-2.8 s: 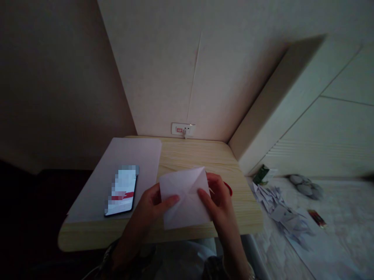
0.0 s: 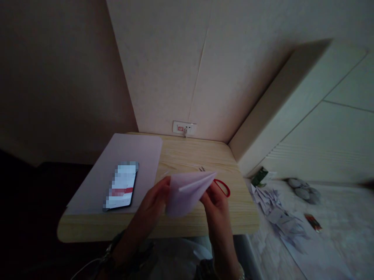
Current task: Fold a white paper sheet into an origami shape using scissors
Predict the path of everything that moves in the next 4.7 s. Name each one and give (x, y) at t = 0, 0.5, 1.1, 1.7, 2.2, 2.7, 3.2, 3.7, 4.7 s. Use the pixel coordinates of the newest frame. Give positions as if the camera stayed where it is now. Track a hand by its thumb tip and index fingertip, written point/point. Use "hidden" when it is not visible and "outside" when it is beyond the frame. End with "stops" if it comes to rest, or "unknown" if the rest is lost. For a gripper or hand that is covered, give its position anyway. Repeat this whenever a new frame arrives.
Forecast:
folded white origami paper: (186, 192) (180, 196) (186, 204) (181, 205) (175, 198) (172, 188) (172, 186) (170, 200) (178, 199)
left hand: (174, 182)/(183, 183) (176, 188)/(173, 182) (176, 195)/(179, 192) (177, 197)/(177, 193) (167, 180)/(168, 192) (157, 169)/(163, 162) (153, 170)/(163, 163) (157, 177)/(159, 171) (165, 183)/(170, 184)
right hand: (197, 188)/(195, 188) (201, 195)/(202, 179) (198, 190)/(196, 194) (195, 192)/(197, 196) (182, 209)/(181, 189) (186, 204)/(179, 185) (181, 202)/(168, 196) (181, 208)/(169, 201) (192, 190)/(193, 191)

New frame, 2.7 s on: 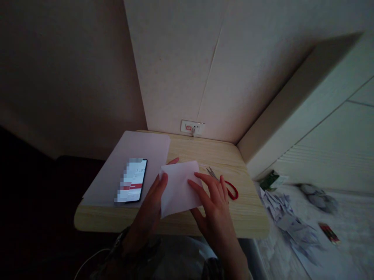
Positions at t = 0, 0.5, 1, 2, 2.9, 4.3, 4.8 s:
folded white origami paper: (181, 187) (181, 185) (180, 198) (187, 198) (186, 204) (190, 210) (189, 208)
left hand: (168, 168)/(173, 160) (164, 168)/(173, 161) (167, 175)/(168, 169) (175, 181)/(180, 182) (178, 183)/(177, 177) (184, 188)/(184, 187) (175, 181)/(183, 188)
right hand: (194, 203)/(187, 184) (190, 201)/(178, 194) (191, 207)/(179, 200) (201, 189)/(201, 191) (204, 187)/(208, 185) (207, 188)/(209, 199) (208, 189)/(209, 199)

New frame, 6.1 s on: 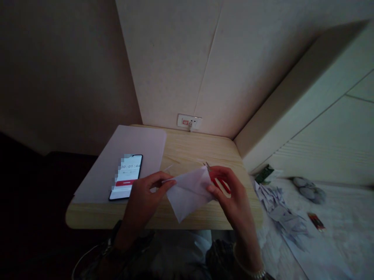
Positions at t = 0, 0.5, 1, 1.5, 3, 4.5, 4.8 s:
folded white origami paper: (189, 192) (193, 183) (188, 169) (198, 167) (194, 188) (185, 202) (183, 201)
left hand: (176, 181)/(175, 185) (174, 174)/(172, 175) (171, 172)/(166, 170) (180, 176)/(179, 177) (189, 187)/(189, 185) (181, 187)/(176, 188) (173, 178)/(172, 193)
right hand: (206, 182)/(210, 171) (204, 186)/(211, 175) (207, 177)/(206, 176) (183, 179)/(189, 185) (198, 185)/(200, 180) (198, 192)/(201, 191) (199, 188)/(205, 197)

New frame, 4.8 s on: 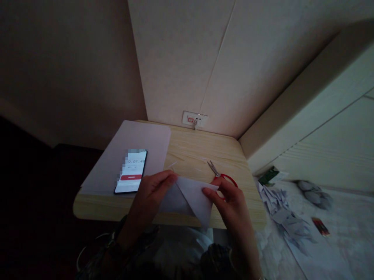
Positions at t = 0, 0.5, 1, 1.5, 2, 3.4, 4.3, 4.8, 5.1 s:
folded white origami paper: (188, 199) (189, 189) (189, 165) (194, 183) (186, 186) (201, 185) (187, 173) (195, 184) (196, 193)
left hand: (178, 176)/(176, 191) (185, 182)/(180, 166) (190, 180)/(189, 164) (184, 176)/(186, 177) (173, 165)/(184, 167) (188, 186)/(187, 189) (173, 175)/(171, 181) (181, 181)/(178, 187) (184, 187)/(182, 195)
right hand: (204, 188)/(209, 196) (206, 179)/(208, 186) (188, 191)/(179, 187) (207, 181)/(219, 159) (202, 196)/(186, 187) (199, 186)/(201, 187) (194, 182)/(194, 205) (199, 183)/(200, 187) (198, 183)/(200, 187)

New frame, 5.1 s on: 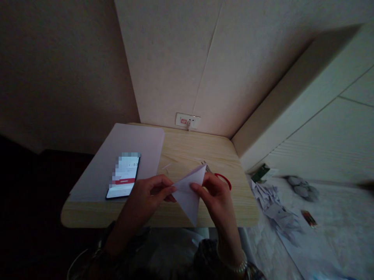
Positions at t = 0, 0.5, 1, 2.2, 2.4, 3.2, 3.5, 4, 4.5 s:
folded white origami paper: (189, 193) (192, 208) (183, 183) (188, 179) (191, 180) (189, 194) (184, 202) (181, 191) (183, 189)
left hand: (177, 188)/(175, 196) (181, 198)/(179, 206) (171, 183)/(168, 191) (174, 179)/(173, 168) (175, 180)/(176, 169) (181, 198)/(179, 193) (180, 204)/(180, 188) (180, 186)/(175, 180) (180, 183)/(175, 178)
right hand: (191, 184)/(193, 188) (207, 175)/(209, 195) (186, 184)/(187, 200) (191, 183)/(190, 183) (195, 183)/(192, 189) (197, 191)/(197, 200) (197, 197)/(195, 204) (200, 196)/(203, 177) (202, 194)/(205, 177)

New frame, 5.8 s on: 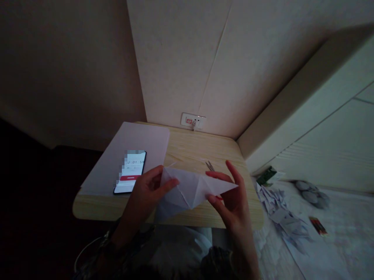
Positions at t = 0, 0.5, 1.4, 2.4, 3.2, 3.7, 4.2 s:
folded white origami paper: (188, 191) (182, 194) (195, 188) (187, 211) (192, 207) (185, 198) (179, 188)
left hand: (180, 180)/(174, 181) (183, 179)/(178, 177) (186, 187)/(186, 178) (186, 186)/(184, 177) (181, 180)/(175, 179) (185, 182)/(180, 178) (177, 174)/(174, 174)
right hand: (209, 192)/(226, 164) (207, 195)/(206, 177) (219, 180)/(214, 188) (202, 186)/(202, 183) (205, 181)/(208, 192) (203, 179)/(200, 184) (203, 205)/(199, 183)

